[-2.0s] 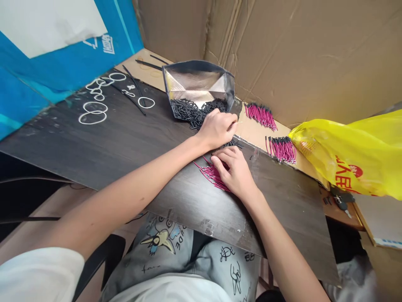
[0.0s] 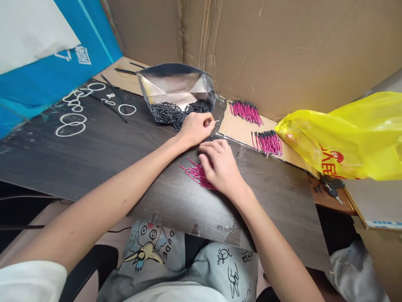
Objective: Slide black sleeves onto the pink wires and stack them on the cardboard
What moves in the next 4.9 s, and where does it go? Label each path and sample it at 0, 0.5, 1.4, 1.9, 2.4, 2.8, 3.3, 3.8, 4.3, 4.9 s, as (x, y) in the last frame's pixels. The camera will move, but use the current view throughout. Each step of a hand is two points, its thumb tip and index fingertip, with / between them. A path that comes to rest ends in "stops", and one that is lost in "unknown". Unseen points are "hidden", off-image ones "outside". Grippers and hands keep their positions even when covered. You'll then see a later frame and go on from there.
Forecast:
small bunch of pink wires: (215, 122) (223, 146) (225, 166) (226, 165) (226, 156) (226, 154) (224, 154) (227, 148) (229, 147) (228, 150)
left hand: (214, 123)/(213, 128) (217, 150)/(214, 153) (222, 167)/(220, 166) (221, 170)/(217, 169) (221, 162)/(217, 164) (225, 160)/(219, 161) (225, 160)/(217, 161) (226, 156)/(220, 158) (230, 155)/(225, 160) (229, 157)/(224, 161)
right hand: (202, 155)/(198, 149) (238, 144)/(231, 143) (237, 144)/(231, 143) (236, 145)/(230, 143) (236, 144)/(229, 142) (232, 138)/(227, 140) (226, 140)/(222, 136) (233, 136)/(227, 148) (235, 132)/(228, 146) (231, 136)/(222, 148)

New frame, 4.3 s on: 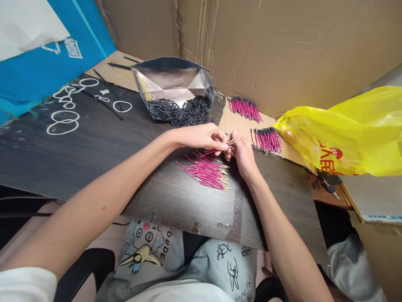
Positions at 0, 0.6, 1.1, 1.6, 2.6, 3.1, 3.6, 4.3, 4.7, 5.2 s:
small bunch of pink wires: (228, 144) (227, 148) (227, 141) (228, 144) (233, 142) (230, 142) (237, 139) (239, 139) (239, 137) (229, 140)
left hand: (229, 152)/(224, 158) (228, 155)/(223, 159) (228, 152)/(218, 157) (227, 149)/(222, 156) (232, 145)/(227, 152) (229, 147)/(225, 154) (235, 143)/(228, 152) (239, 143)/(233, 149) (238, 141)/(233, 149) (224, 141)/(220, 146)
right hand: (234, 128)/(226, 144) (230, 133)/(221, 146) (229, 134)/(225, 152) (237, 131)/(238, 151) (238, 127)/(244, 150) (230, 132)/(229, 150) (240, 128)/(237, 151) (248, 124)/(248, 149) (249, 125)/(245, 147) (231, 135)/(238, 151)

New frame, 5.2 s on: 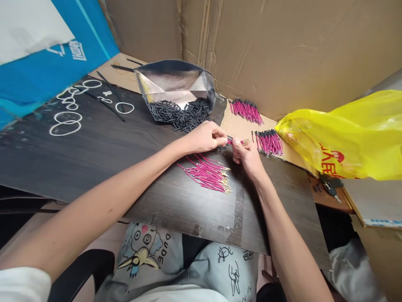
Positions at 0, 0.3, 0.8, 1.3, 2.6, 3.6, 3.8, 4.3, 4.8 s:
small bunch of pink wires: (231, 142) (235, 144) (234, 142) (231, 140) (235, 141) (234, 139) (232, 139) (231, 140) (218, 132)
left hand: (226, 143)/(222, 149) (231, 150)/(226, 156) (232, 146)/(226, 151) (233, 139)/(227, 145) (236, 144)/(230, 152) (232, 144)/(226, 149) (231, 143)/(225, 148) (233, 143)/(222, 149) (229, 129)/(224, 134)
right hand: (233, 137)/(239, 154) (239, 135)/(244, 152) (237, 137)/(240, 153) (235, 138)/(234, 153) (241, 135)/(240, 148) (243, 133)/(235, 146) (238, 135)/(233, 147) (235, 137)/(234, 149) (230, 147)/(227, 146)

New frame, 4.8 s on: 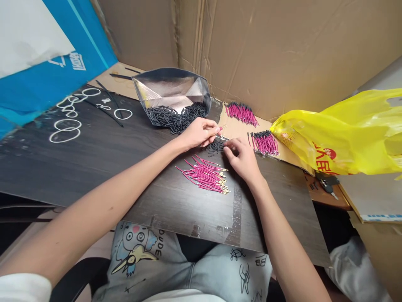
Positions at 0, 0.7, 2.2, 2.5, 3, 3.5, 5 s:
small bunch of pink wires: (214, 134) (221, 139) stops
left hand: (225, 131)/(221, 137) (224, 139)/(221, 145) (222, 145)/(219, 150) (222, 141)/(219, 146) (221, 140)/(218, 145) (221, 141)/(219, 146) (223, 141)/(220, 147)
right hand: (227, 149)/(224, 148) (232, 147)/(229, 148) (230, 144)/(229, 141) (235, 142)/(234, 140) (232, 144)/(230, 143) (230, 145)/(231, 143) (233, 141)/(231, 141)

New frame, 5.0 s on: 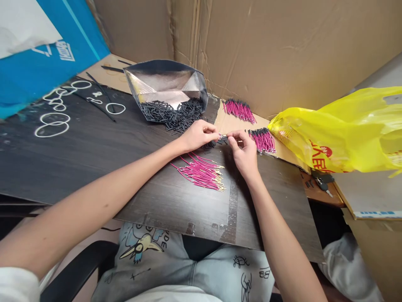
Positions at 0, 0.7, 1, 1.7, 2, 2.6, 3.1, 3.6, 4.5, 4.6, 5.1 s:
left hand: (219, 138)/(217, 144) (220, 141)/(217, 147) (219, 139)/(217, 145) (220, 140)/(218, 146) (220, 140)/(218, 147) (219, 141)/(218, 147) (220, 141)/(217, 148) (222, 144)/(219, 149) (227, 143)/(222, 148) stops
right hand: (230, 138)/(228, 138) (227, 140)/(228, 133) (239, 143)/(233, 136) (234, 144)/(232, 144) (235, 140)/(233, 140) (235, 140)/(232, 139) (232, 141)/(228, 140) (231, 138)/(232, 134) stops

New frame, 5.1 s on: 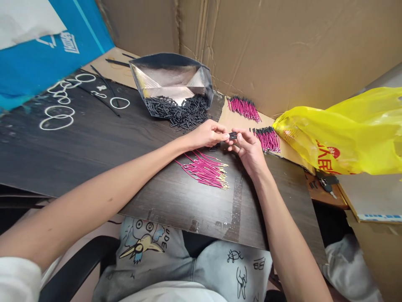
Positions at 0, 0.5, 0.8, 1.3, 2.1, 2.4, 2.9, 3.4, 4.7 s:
small bunch of black sleeves: (233, 136) (235, 129) (235, 121) (234, 121) (227, 122) stops
left hand: (233, 139)/(227, 145) (232, 135)/(229, 141) (235, 129)/(231, 136) (236, 135)/(234, 137) (232, 132)/(234, 134) (232, 132)/(232, 136) (230, 133)/(228, 139) (232, 130)/(229, 136) (230, 131)/(230, 136)
right hand: (236, 135)/(233, 132) (238, 131)/(233, 135) (226, 136)/(225, 137) (227, 133)/(227, 143) (226, 140)/(224, 138) (225, 142)/(225, 139) (225, 141)/(219, 142) (229, 139)/(226, 138) (228, 139)/(225, 139)

